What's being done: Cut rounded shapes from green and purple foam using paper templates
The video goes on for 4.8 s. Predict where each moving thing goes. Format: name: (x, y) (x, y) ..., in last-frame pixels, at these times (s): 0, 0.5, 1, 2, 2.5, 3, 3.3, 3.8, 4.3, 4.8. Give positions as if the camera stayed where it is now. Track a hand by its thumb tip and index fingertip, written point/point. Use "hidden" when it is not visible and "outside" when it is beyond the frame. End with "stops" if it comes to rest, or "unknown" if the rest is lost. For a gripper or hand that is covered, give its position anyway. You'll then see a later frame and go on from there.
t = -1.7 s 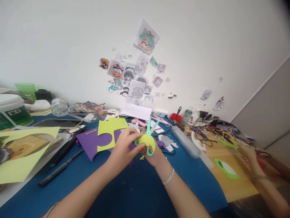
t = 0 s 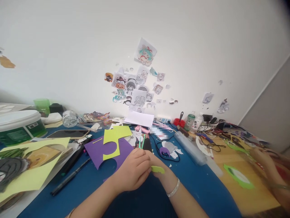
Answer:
mint green scissors: (142, 143) (113, 147) (109, 153) (109, 154) (118, 163) (116, 162) (115, 160) (114, 160) (114, 160) (120, 164)
rounded green foam cutout: (157, 170) (143, 146) (142, 146) (144, 144) (142, 143) (161, 141) (170, 147) (169, 147) (167, 154) (166, 156)
rounded paper hair template: hidden hidden hidden (141, 141) (137, 140) (134, 138) (134, 137) (135, 138) (135, 138) (140, 139)
left hand: (149, 168)/(150, 172) (136, 149)/(137, 153) (142, 152)/(139, 152) (142, 148)/(141, 149) (139, 145)/(135, 152) (131, 139)/(127, 147) (131, 139)/(128, 147) (133, 139)/(130, 147) (133, 140)/(129, 147) (139, 144)/(135, 151)

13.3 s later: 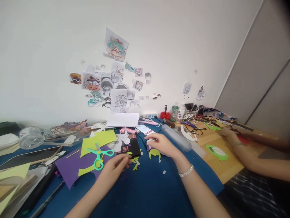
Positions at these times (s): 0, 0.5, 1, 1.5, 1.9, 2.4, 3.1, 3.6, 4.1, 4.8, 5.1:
small white paper template: (141, 149) (122, 155) (122, 153) (120, 155) (119, 155) (120, 157) (120, 157) (116, 152) (117, 153) (119, 160) (118, 161)
left hand: (129, 157)/(132, 159) (123, 155)/(123, 157) (121, 155)/(120, 160) (120, 156)/(119, 157) (118, 157)/(121, 162) (118, 159)/(122, 160) (119, 157)/(121, 161) (114, 152)/(115, 157) (116, 154)/(116, 158) (121, 159)/(118, 165) (119, 159)/(116, 169)
right hand: (150, 142)/(146, 140) (123, 152)/(124, 152) (124, 151)/(123, 149) (124, 152)/(121, 150) (122, 153)/(119, 156) (123, 155)/(119, 159) (122, 153)/(120, 156) (142, 138)/(139, 138) (124, 153)/(120, 151) (121, 162)/(123, 156) (122, 157)/(122, 158)

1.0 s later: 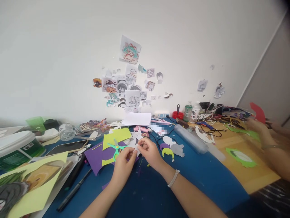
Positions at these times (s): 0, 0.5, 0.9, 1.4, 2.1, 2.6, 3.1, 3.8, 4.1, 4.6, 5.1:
small white paper template: (137, 149) (136, 150) (135, 151) (135, 152) (136, 152) (132, 147) (133, 148) (135, 154) (135, 155) (133, 154) (138, 146)
left hand: (136, 151)/(136, 155) (135, 151)/(135, 152) (134, 152)/(136, 157) (134, 153)/(138, 155) (135, 152)/(136, 156) (131, 147)/(131, 151) (133, 149)/(132, 152) (137, 154)/(134, 159) (135, 153)/(132, 162) (133, 152)/(130, 160) (108, 147)/(105, 142)
right hand: (139, 147)/(138, 145) (139, 147)/(136, 146) (137, 148)/(134, 151) (138, 150)/(135, 154) (138, 148)/(136, 151) (155, 135)/(152, 136) (139, 149)/(135, 146) (137, 156)/(138, 151) (137, 152)/(138, 153) (137, 152)/(136, 154) (142, 144)/(142, 146)

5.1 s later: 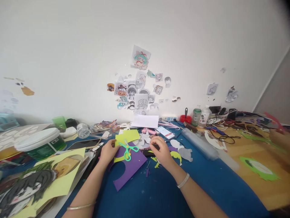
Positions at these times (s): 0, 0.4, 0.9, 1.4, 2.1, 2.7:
small white paper template: (147, 146) (147, 145) (142, 155) (148, 142) (153, 140) (155, 141)
lime green foam sheet: (126, 138) (120, 127) (116, 137) (136, 134) (141, 138) (144, 138)
left hand: (119, 145)/(117, 141) (115, 138)/(110, 128) (112, 140)/(112, 135) (128, 147)/(131, 140) (134, 150)/(137, 143) (135, 152)/(139, 145)
right hand: (151, 144)/(151, 147) (152, 144)/(151, 147) (146, 152)/(147, 154) (153, 142)/(153, 143) (156, 137)/(157, 140) (154, 141)/(160, 131)

